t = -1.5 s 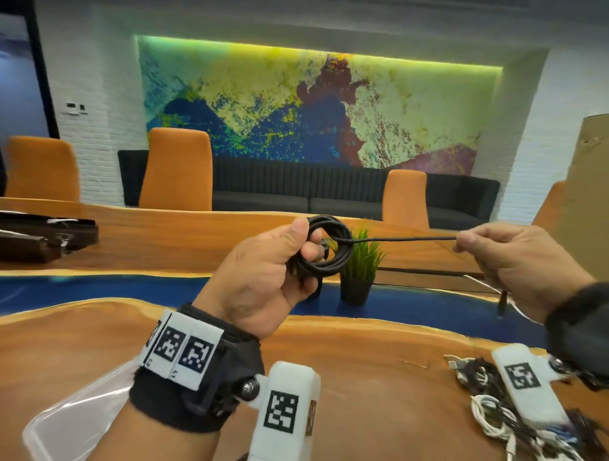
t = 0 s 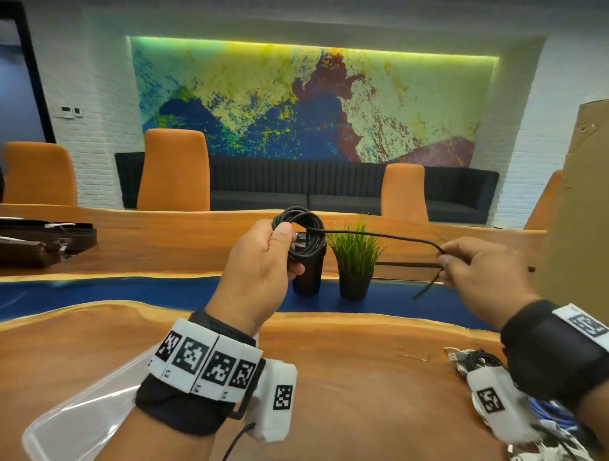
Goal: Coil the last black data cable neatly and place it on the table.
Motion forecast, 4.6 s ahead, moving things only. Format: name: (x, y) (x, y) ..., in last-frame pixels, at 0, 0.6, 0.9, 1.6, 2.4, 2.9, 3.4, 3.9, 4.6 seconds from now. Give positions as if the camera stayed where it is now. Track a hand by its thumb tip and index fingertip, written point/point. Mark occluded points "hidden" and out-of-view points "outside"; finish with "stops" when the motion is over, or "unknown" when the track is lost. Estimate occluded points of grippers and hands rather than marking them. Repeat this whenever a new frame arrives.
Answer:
thick black data cable: (301, 233) (339, 233) (357, 247) (323, 212) (391, 283) (355, 268) (355, 261) (366, 277) (352, 280)
left hand: (284, 221)/(300, 238) (320, 224)/(345, 235) (339, 234)/(361, 238) (307, 206)/(321, 214) (382, 258)/(394, 276) (343, 241)/(345, 274) (346, 246)/(366, 254) (361, 255)/(355, 272) (358, 285)/(341, 288)
right hand: (443, 254)/(435, 256) (403, 240)/(395, 233) (368, 256)/(349, 250) (340, 331)/(327, 309) (412, 209)/(408, 210) (406, 266)/(402, 247) (363, 266)/(367, 271) (359, 289)/(367, 306) (376, 252)/(380, 268)

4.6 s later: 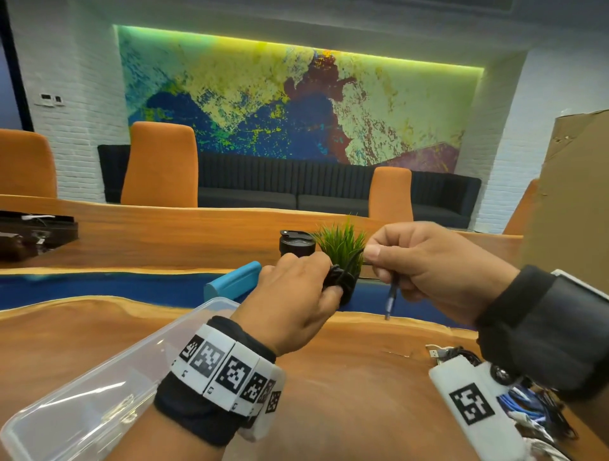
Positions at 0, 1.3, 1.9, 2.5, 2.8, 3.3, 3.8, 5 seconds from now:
thick black data cable: (340, 277) (344, 265) (261, 242) (333, 278) (339, 274) (346, 271) (342, 284) (351, 286)
left hand: (345, 282)/(329, 285) (338, 244)/(340, 250) (256, 228)/(261, 217) (335, 244)/(323, 237) (329, 245)/(338, 252) (339, 257)/(337, 255) (333, 257)/(343, 264) (353, 269)/(351, 258)
right hand: (364, 250)/(367, 266) (369, 235)/(365, 267) (428, 247)/(421, 257) (343, 268)/(354, 291) (357, 253)/(382, 271) (379, 248)/(399, 256) (360, 254)/(375, 279) (366, 266)/(359, 270)

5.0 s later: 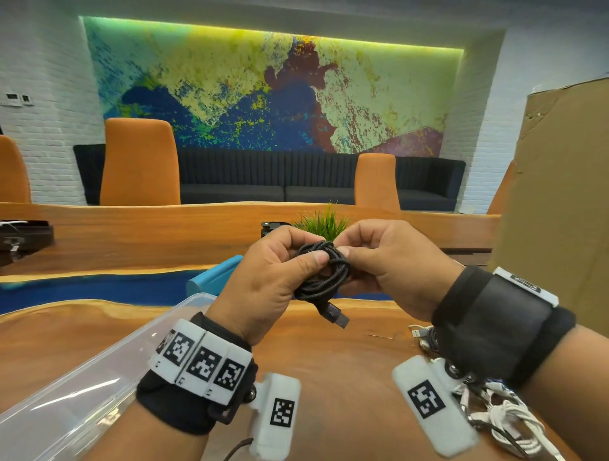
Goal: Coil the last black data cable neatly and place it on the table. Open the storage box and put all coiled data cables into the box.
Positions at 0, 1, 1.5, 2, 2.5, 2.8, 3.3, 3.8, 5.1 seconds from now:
thick black data cable: (323, 272) (329, 266) (327, 259) (395, 273) (463, 348) (477, 360) hidden hidden hidden
clear plastic storage box: (90, 385) (90, 385) (90, 385) (90, 385) (90, 385) (90, 385) (125, 408) (314, 403) (350, 414)
left hand: (325, 255)/(323, 245) (320, 258)/(327, 231) (312, 240)/(317, 233) (314, 244)/(319, 238) (368, 279)/(352, 258) (338, 268)/(340, 267) (186, 355)/(162, 335) (280, 383)/(312, 335) (262, 391)/(267, 379)
right hand: (339, 251)/(333, 256) (328, 246)/(317, 247) (334, 240)/(330, 243) (408, 259)/(403, 259) (466, 333)/(471, 334) (460, 307)/(470, 316) (361, 345)/(363, 340) (375, 389)/(358, 357) (402, 383)/(388, 368)

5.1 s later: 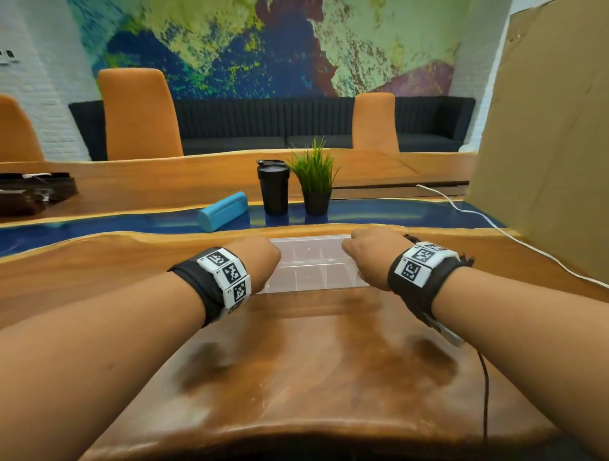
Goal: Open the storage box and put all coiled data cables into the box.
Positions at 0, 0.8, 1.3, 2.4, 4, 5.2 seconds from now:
thick black data cable: hidden hidden hidden hidden (402, 212) (250, 280)
clear plastic storage box: (312, 265) (308, 264) (304, 262) (272, 256) (280, 257) hidden
left hand: (259, 272)/(263, 266) (260, 279)/(265, 271) (258, 219)/(256, 227) (214, 245)/(227, 241) (216, 248)/(231, 245) unknown
right hand: (362, 265)/(353, 256) (366, 279)/(360, 272) (351, 243)/(351, 243) (333, 242)/(326, 246) (411, 208)/(407, 206) (281, 236)/(280, 241)

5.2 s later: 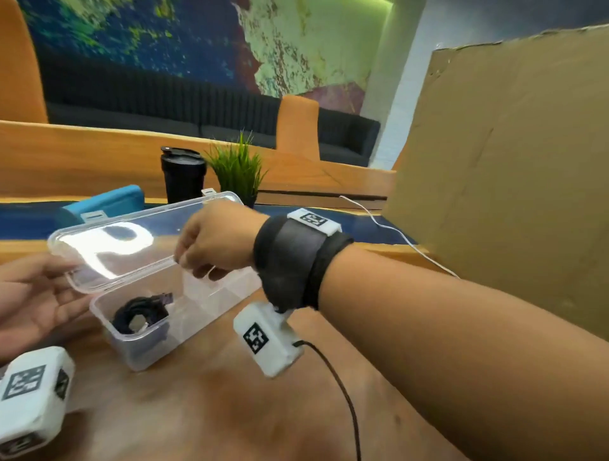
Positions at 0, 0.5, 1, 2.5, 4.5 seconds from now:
coiled black USB cable: (340, 264) (340, 264) (337, 252) (181, 303) (181, 303)

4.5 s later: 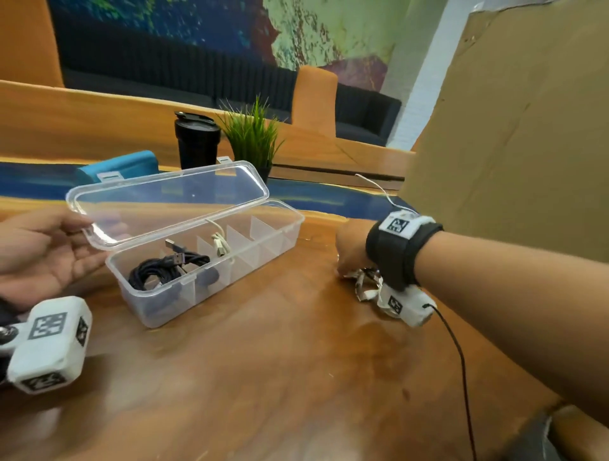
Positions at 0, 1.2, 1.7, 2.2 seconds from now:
medium coiled white cable: (348, 271) (253, 215) (263, 237) (263, 237)
large coiled white cable: (371, 293) (371, 293) (371, 293) (391, 303)
left hand: (85, 204)/(117, 197) (94, 222)/(122, 217) (92, 216)/(110, 215) (88, 221)/(110, 216)
right hand: (337, 268)/(346, 262) (247, 199)/(258, 213) (292, 178)/(291, 182) (374, 310)/(382, 294)

